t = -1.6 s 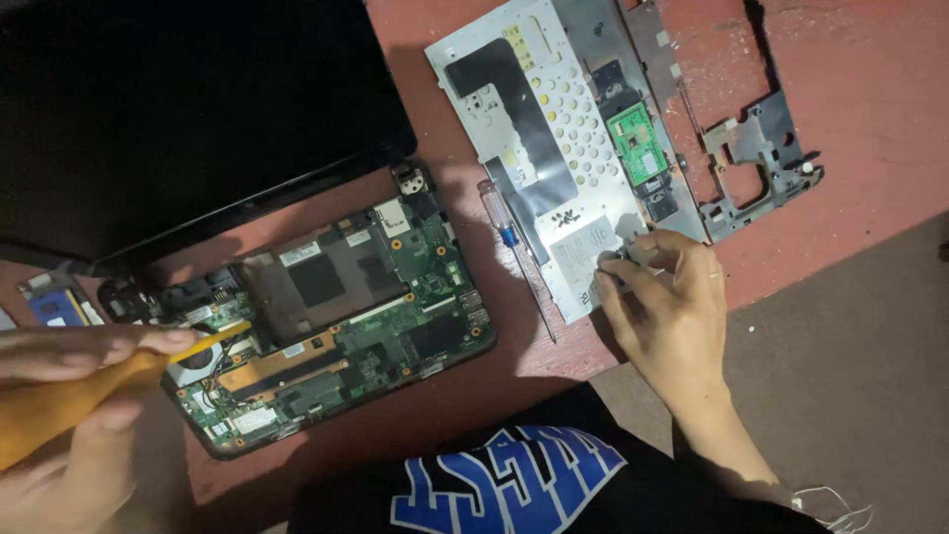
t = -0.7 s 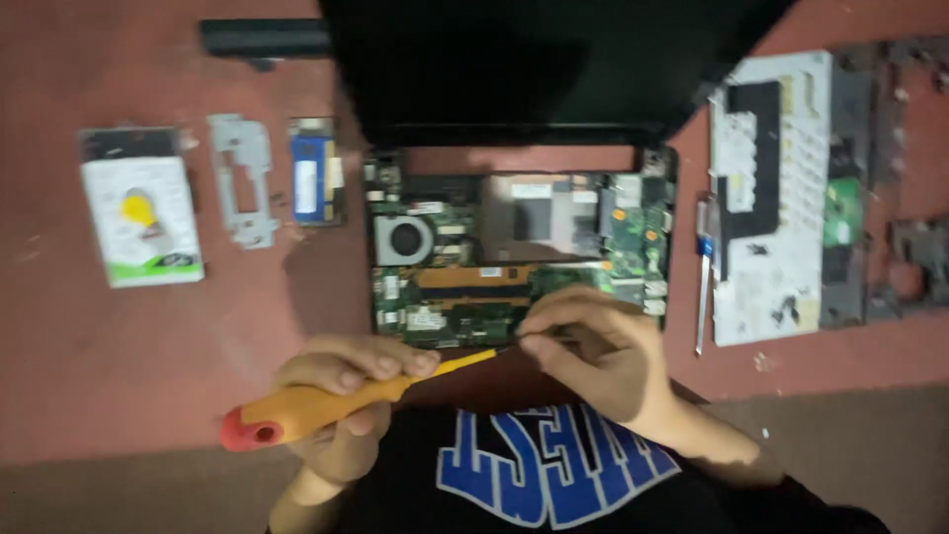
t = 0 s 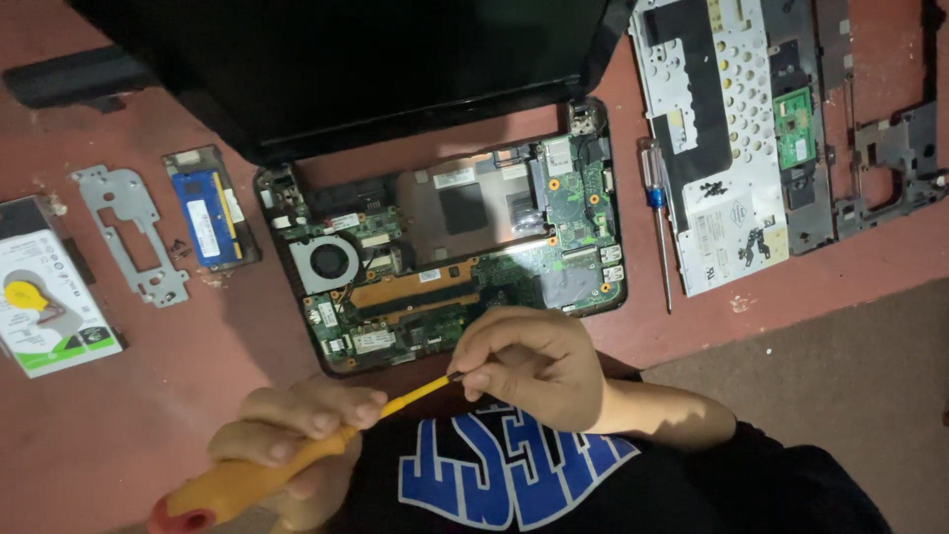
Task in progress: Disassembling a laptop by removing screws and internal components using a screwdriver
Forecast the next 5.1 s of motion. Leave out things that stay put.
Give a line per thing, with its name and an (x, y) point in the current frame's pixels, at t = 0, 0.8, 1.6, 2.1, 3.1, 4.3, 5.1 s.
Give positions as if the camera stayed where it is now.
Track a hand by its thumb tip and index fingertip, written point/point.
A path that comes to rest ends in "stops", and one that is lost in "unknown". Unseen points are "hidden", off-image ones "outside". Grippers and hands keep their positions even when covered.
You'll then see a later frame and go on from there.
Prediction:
yellow screwdriver with red cap: (289, 463) (318, 435) (302, 462) (303, 470) (419, 440) (230, 196) (344, 186)
small black screw: (460, 377) (463, 364) (484, 349) (485, 369) hidden (152, 226) (242, 246)
left hand: (300, 478)/(293, 443) (309, 463)/(295, 425) (333, 486)/(311, 445) (338, 497)/(314, 453) (327, 458)/(346, 411) (251, 237)/(251, 221) (257, 248)/(245, 247)
right hand: (468, 378)/(462, 365) (473, 366)/(461, 348) (485, 354)/(493, 338) (498, 365)/(501, 380) (417, 430)/(402, 417) (266, 221)/(251, 157) (404, 194)/(428, 93)

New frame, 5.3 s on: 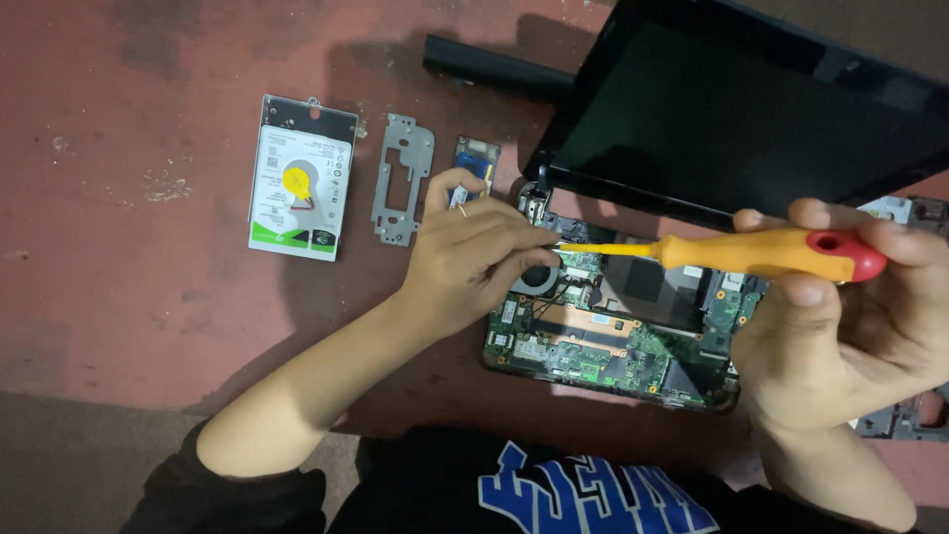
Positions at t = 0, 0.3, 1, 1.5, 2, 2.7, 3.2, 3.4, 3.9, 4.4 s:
yellow screwdriver with red cap: (727, 252) (750, 266) (733, 273) (672, 223) (629, 212) (622, 214) (622, 212) (621, 211) (595, 217) (583, 197)
small black screw: (547, 246) (551, 248) (550, 249) (564, 218) hidden hidden hidden hidden hidden hidden
left hand: (559, 251)/(552, 244) (538, 236)/(552, 245) (545, 248)/(557, 248) (566, 259)/(556, 197) (519, 223)/(531, 175) (516, 226)/(535, 190) (513, 224)/(535, 192) (511, 224)/(535, 192) (508, 216)/(535, 191) (594, 220)/(584, 207)
right hand: (805, 283)/(874, 236) (835, 310)/(915, 266) (804, 317)/(890, 273) (690, 240)/(738, 202) (638, 226)/(682, 193) (627, 232)/(669, 191) (633, 227)/(671, 189) (631, 227)/(668, 193) (599, 239)/(609, 206) (601, 201)/(627, 214)

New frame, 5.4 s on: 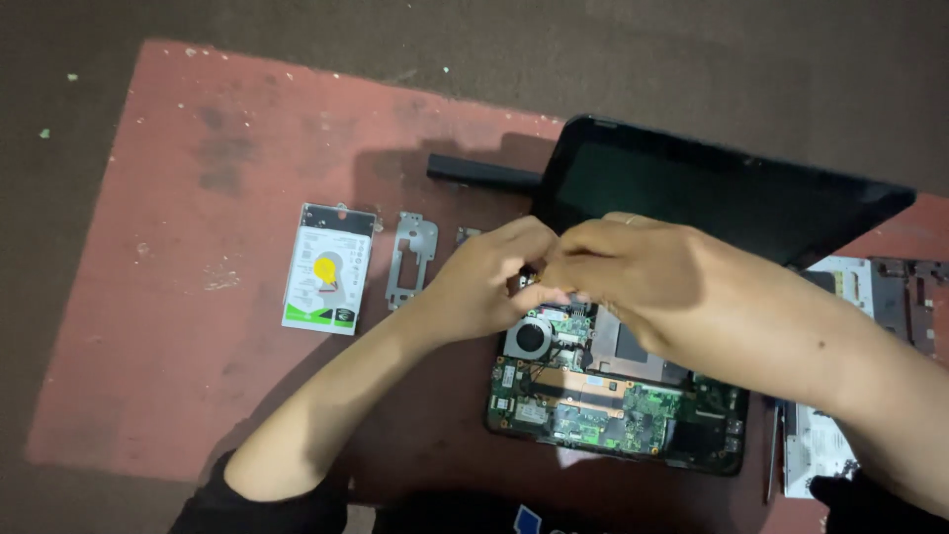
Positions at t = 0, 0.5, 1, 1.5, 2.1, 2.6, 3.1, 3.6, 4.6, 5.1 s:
yellow screwdriver with red cap: (549, 253) (544, 245) (586, 270) (603, 338) (684, 382) (660, 344) (694, 358) (610, 386) (612, 439) (560, 457)
small black screw: hidden hidden hidden hidden hidden hidden hidden (712, 424) (734, 432) (690, 429)
left hand: (573, 296)/(556, 275) (524, 281)/(535, 262) (579, 290)/(582, 282) (601, 338)/(610, 314) (689, 375)/(693, 358) (680, 364)/(677, 344) (714, 387)/(733, 365) (636, 402)/(633, 359) (642, 459)/(646, 422) (602, 482)/(603, 439)
right hand: (605, 296)/(542, 293) (528, 258)/(584, 256) (576, 311)/(599, 209) (924, 461)/(916, 431) (770, 456)/(790, 445) (793, 411)/(804, 403) (810, 445)/(818, 432) (704, 442)/(738, 444) (721, 443)/(751, 446) (676, 439)/(704, 445)

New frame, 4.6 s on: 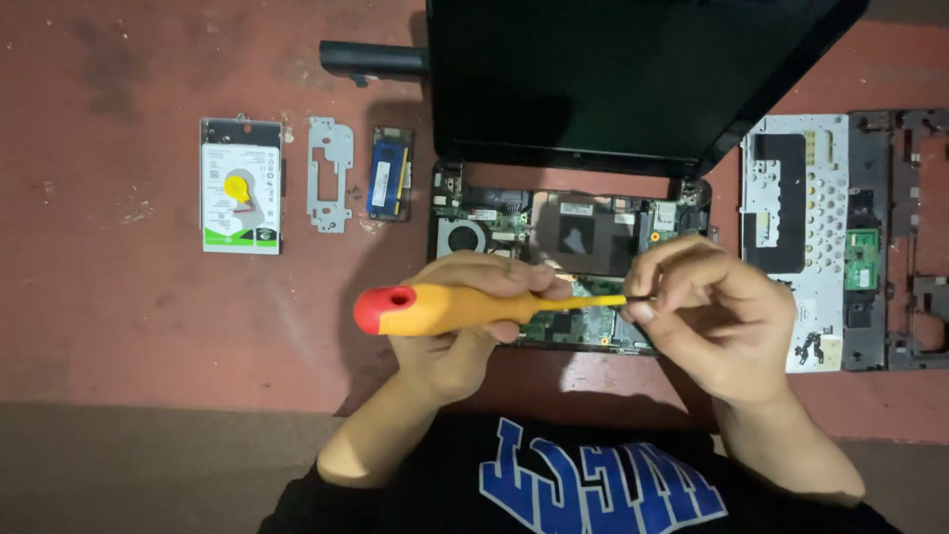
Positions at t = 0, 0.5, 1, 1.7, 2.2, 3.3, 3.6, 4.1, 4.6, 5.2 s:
yellow screwdriver with red cap: (482, 307) (420, 328) (371, 349) (465, 353) (519, 271) (467, 271) (432, 272) (453, 271) (426, 276) (436, 277)
small black screw: (644, 298) (595, 299) (544, 300) (476, 284) (428, 274) (411, 264) hidden hidden hidden hidden
left hand: (513, 324)/(521, 287) (461, 348)/(468, 307) (429, 358)/(432, 322) (445, 308)/(488, 296) (408, 237)/(429, 214) (400, 232)/(417, 215) (392, 239)/(420, 214) (439, 278)/(430, 248) (429, 301)/(459, 249) (444, 287)/(468, 269)
right hand: (631, 311)/(659, 309) (583, 312)/(606, 313) (537, 311)/(554, 310) (521, 405)/(601, 363) (531, 295)/(567, 233) (480, 300)/(485, 252) (470, 296)/(436, 253) (406, 261)/(495, 273) (436, 313)/(414, 250) (512, 281)/(449, 258)

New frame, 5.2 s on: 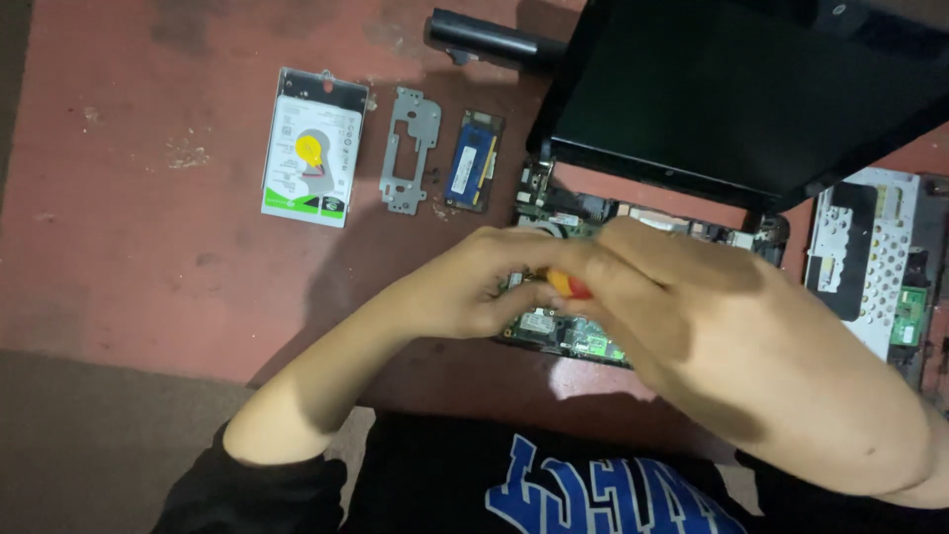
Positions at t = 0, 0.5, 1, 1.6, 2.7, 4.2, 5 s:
yellow screwdriver with red cap: (565, 283) (602, 279) (563, 292) hidden (418, 278) (491, 280) (578, 287)
left hand: (560, 294)/(592, 279) (566, 277)/(555, 287) (564, 319)/(584, 261) (574, 286)/(589, 272) (422, 309)/(439, 254) (488, 306)/(495, 259) (593, 312)/(578, 269)
right hand: (650, 300)/(589, 266) (671, 357)/(528, 269) (544, 252)/(586, 268) (615, 314)/(585, 301) (921, 392)/outside (849, 405)/(858, 407) (845, 415)/(859, 412)

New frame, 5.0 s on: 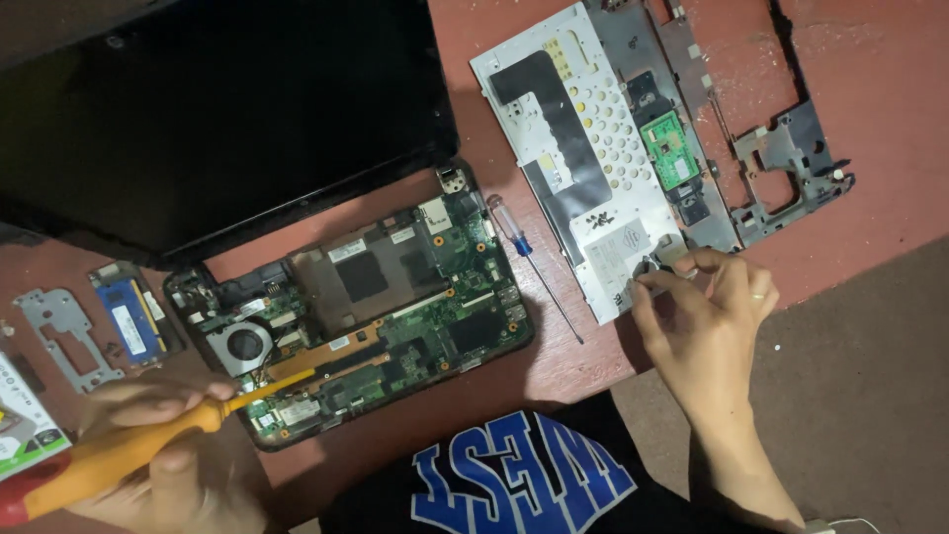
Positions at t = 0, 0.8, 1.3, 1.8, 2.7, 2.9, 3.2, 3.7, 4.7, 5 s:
yellow screwdriver with red cap: (156, 438) (156, 479) (118, 498) (134, 488) (432, 469) (517, 429) (501, 403) (449, 415) (403, 442) (390, 453)
small black screw: hidden (368, 370) (360, 371) (361, 364) (395, 374) (402, 376) (407, 375) (384, 385) hidden hidden
left hand: (182, 453)/(173, 403) (171, 507)/(186, 443) (142, 522)/(147, 466) (165, 509)/(160, 459) (385, 476)/(369, 415) (418, 400)/(397, 344) (401, 386)/(400, 354) (398, 384)/(399, 351) (421, 391)/(399, 351) (422, 391)/(400, 354)
right hand: (634, 287)/(645, 276) (379, 375)/(372, 361) (375, 377)/(379, 351) (370, 372)/(369, 355) (411, 455)/(396, 466) (621, 454)/(576, 469) (530, 432)/(531, 419) (462, 447)/(455, 437) (420, 490)/(411, 470) (431, 506)/(403, 460)

